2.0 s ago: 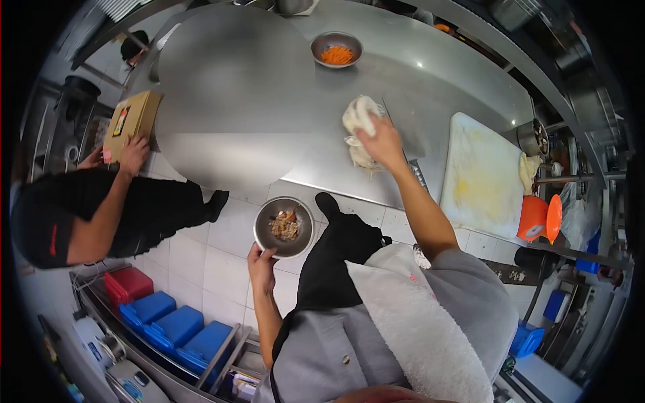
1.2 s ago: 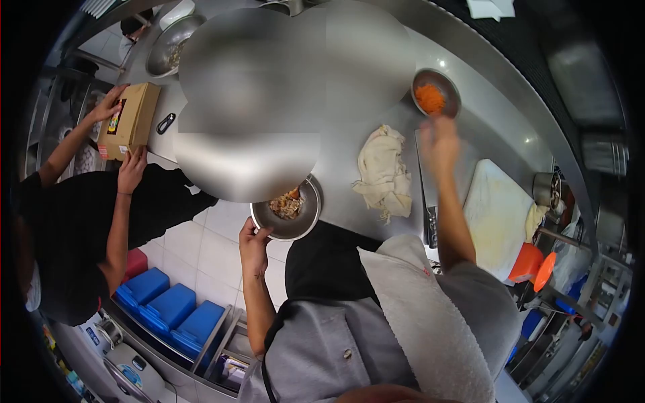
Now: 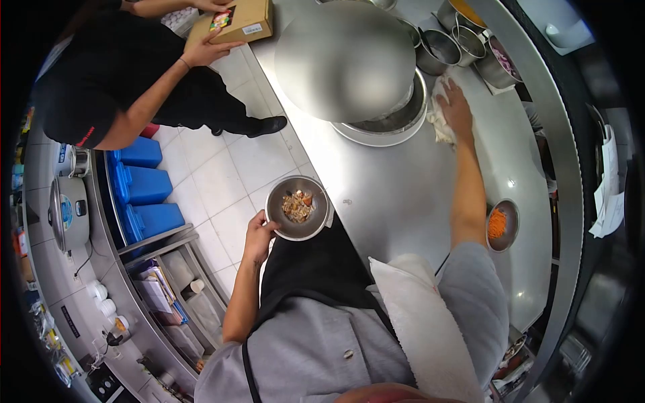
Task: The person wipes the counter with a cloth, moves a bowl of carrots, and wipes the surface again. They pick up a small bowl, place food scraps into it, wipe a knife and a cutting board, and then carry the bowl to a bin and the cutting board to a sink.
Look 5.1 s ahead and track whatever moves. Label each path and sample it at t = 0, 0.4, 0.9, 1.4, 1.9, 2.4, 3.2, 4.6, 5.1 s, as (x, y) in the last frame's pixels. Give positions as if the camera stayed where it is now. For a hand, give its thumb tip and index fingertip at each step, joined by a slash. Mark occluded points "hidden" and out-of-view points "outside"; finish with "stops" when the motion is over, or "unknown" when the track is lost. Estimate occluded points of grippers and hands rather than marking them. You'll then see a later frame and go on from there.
small steel scrap bowl: (297, 208) (288, 196) (273, 169) (282, 172) (295, 186) (291, 177) (288, 170) (292, 154) (293, 151)
large cream wiping cloth: (441, 113) (417, 186) (410, 206) (422, 216) (422, 216) (420, 193) (408, 110) (373, 220) (395, 217)
white plate with stacked steel bowls: (388, 113) (388, 113) (388, 113) (420, 125) (478, 175) (480, 182) stops
left hand: (277, 221)/(278, 215) (269, 210)/(271, 203) (252, 178)/(253, 172) (261, 183)/(261, 178) (273, 198)/(275, 191) (270, 188)/(273, 180) (270, 181)/(270, 176) (271, 157)/(276, 151) (274, 153)/(275, 149)
right hand: (439, 94)/(443, 80) (412, 161)/(422, 142) (416, 160)/(418, 163) (449, 169)/(443, 167) (477, 215)/(473, 213) (406, 193)/(436, 182) (392, 98)/(413, 85) (365, 233)/(388, 215) (375, 206)/(403, 205)

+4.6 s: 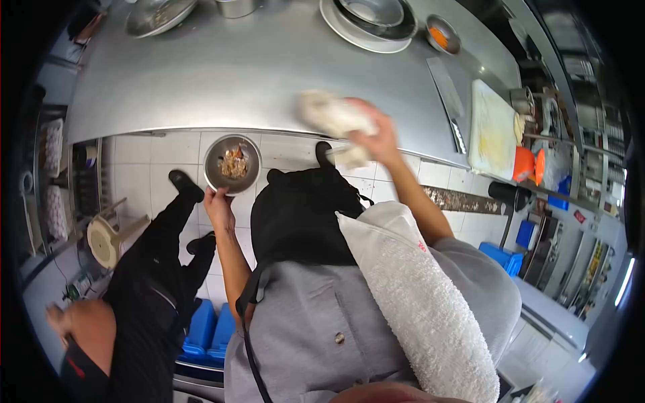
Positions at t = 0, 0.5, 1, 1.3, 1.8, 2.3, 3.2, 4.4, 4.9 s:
small steel scrap bowl: (233, 163) (231, 160) (203, 176) (182, 171) (142, 173) (139, 160) (124, 161) (115, 165) (108, 169)
large cream wiping cloth: (338, 123) (346, 104) (183, 154) (234, 55) (192, 68) (175, 89) (209, 98) (163, 34) (121, 147)
left hand: (224, 184)/(221, 177) (222, 179)/(220, 177) (195, 185)/(192, 174) (180, 192)/(176, 186) (141, 192)/(139, 188) (132, 175)/(130, 177) (118, 175)/(115, 175) (110, 180)/(109, 178) (102, 173)/(102, 166)
right hand: (349, 131)/(346, 101) (327, 112)/(342, 86) (185, 154)/(169, 129) (202, 58)/(208, 31) (170, 69)/(162, 52) (148, 95)/(140, 77) (164, 106)/(176, 82) (132, 44)/(126, 35) (100, 153)/(87, 147)

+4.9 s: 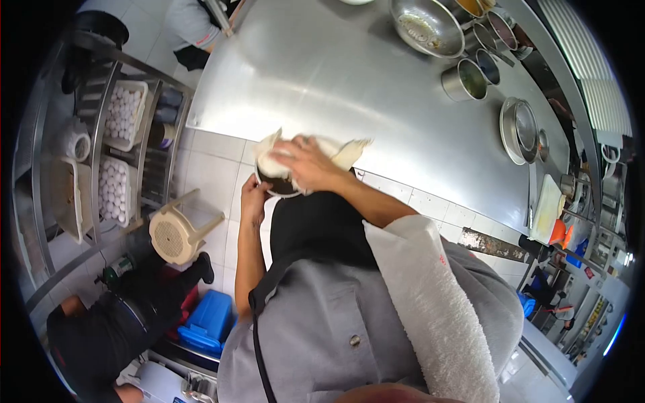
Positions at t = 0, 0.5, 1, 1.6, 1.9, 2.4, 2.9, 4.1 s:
small steel scrap bowl: (281, 180) (273, 175) (266, 175) (324, 183) (359, 205) (448, 234) (500, 267) (534, 298)
large cream wiping cloth: (297, 158) (370, 65) (278, 72) (348, 167) (398, 159) (468, 187) stops
left hand: (270, 181)/(270, 173) (262, 193)/(260, 186) (256, 193)/(252, 185) (311, 187)/(315, 178) (341, 208)/(347, 198) (436, 233)/(441, 228) (499, 261)/(501, 259) (540, 251)/(536, 254)
right hand: (296, 165)/(273, 148) (362, 50)/(381, 37) (265, 85)/(265, 60) (355, 194)/(352, 174) (416, 198)/(426, 174) (463, 273)/(466, 265) (486, 290)/(483, 286) (531, 303)/(531, 302)

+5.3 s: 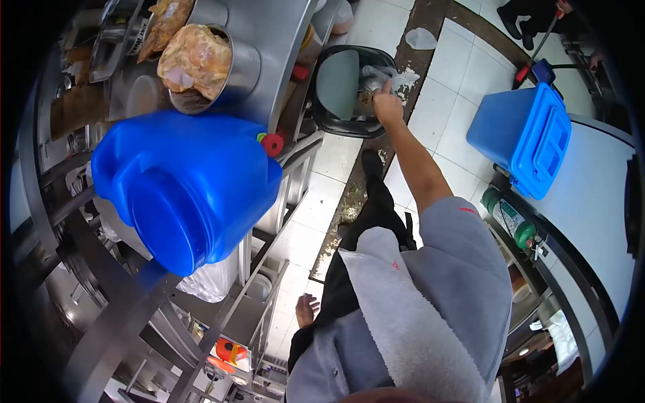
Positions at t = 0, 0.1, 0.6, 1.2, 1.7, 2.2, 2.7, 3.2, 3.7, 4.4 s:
small steel scrap bowl: (371, 93) (369, 92) (378, 98) (384, 165) (298, 320) (266, 375) (246, 383) (220, 381) hidden hidden
left hand: (306, 292)/(311, 293) (302, 287)/(308, 289) (317, 291)/(323, 292) (353, 325)/(357, 324) (361, 326)/(366, 322) (359, 346)/(361, 343) (361, 351)/(361, 348) (343, 374)/(344, 371) (322, 348)/(325, 345) (314, 306)/(311, 304)
right hand: (374, 98)/(376, 95) (377, 99)/(379, 96) (382, 110)/(384, 105) (393, 175)/(394, 168) (300, 318)/(300, 315) (264, 372)/(264, 371) (245, 381)/(245, 379) (221, 380)/(221, 378) (244, 384)/(244, 383) (328, 353)/(325, 350)

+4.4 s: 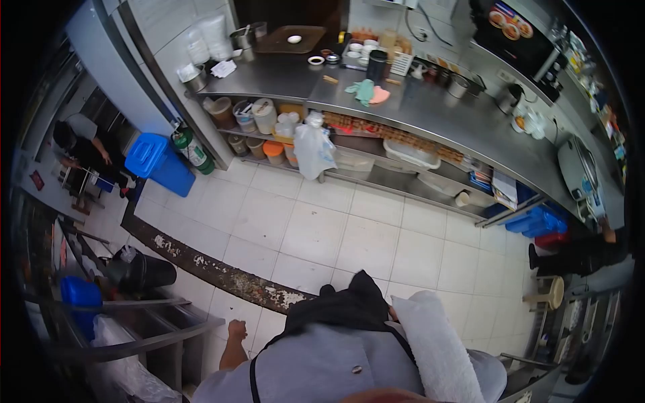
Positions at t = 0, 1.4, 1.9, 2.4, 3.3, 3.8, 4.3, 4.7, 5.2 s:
yellow-handled knife: hidden hidden hidden hidden (52, 240) (52, 240) (52, 240) (52, 230) (51, 225)
left hand: (246, 320)/(245, 322) (168, 269)/(173, 272) (144, 251)/(146, 253) (138, 252)/(141, 252) (80, 231)/(82, 231) (54, 238)/(55, 238) (54, 251)/(54, 253) (51, 260)/(51, 264) (42, 260)/(43, 261)
right hand: (381, 301)/(384, 306) (216, 190)/(218, 192) (184, 180)/(188, 180) (124, 185)/(126, 186) (87, 209)/(90, 209) (65, 215)/(66, 216) (53, 230)/(52, 231) (53, 218)/(52, 219) (53, 214)/(53, 214)

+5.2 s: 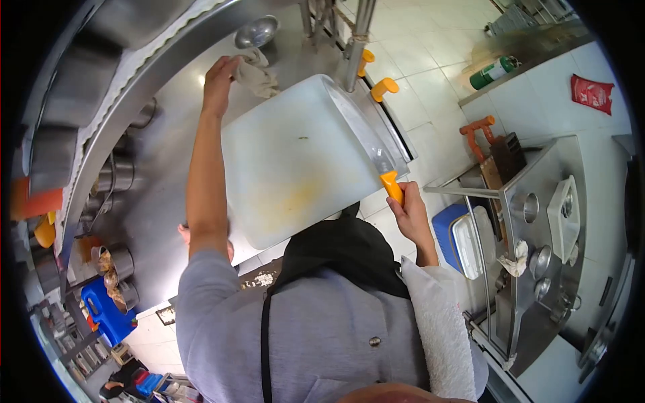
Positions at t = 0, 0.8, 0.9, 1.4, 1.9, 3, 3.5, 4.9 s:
yellow-handled knife: (373, 149) (205, 164) (207, 169) (222, 168) (247, 178) (435, 184) (393, 122) hidden
small grey-white rag: (253, 74) (228, 173) (229, 178) (244, 173) (227, 181) (235, 184) (196, 213) (198, 234)
white cutting board with yellow stain: (297, 161) (297, 161) (297, 161) (297, 161) (297, 161) (297, 161) (297, 161) (330, 240)
left hand: (235, 58)/(241, 55) (222, 174)/(217, 163) (223, 178)/(220, 168) (237, 170)/(236, 157) (210, 165)/(211, 156) (220, 184)/(227, 161) (206, 223)/(197, 213) (215, 234)/(188, 226)
right hand: (390, 198)/(399, 187) (248, 192)/(245, 177) (255, 194)/(251, 180) (277, 190)/(269, 180) (297, 197)/(288, 184) (454, 199)/(447, 197) (453, 134)/(450, 129) (438, 321)/(442, 274)

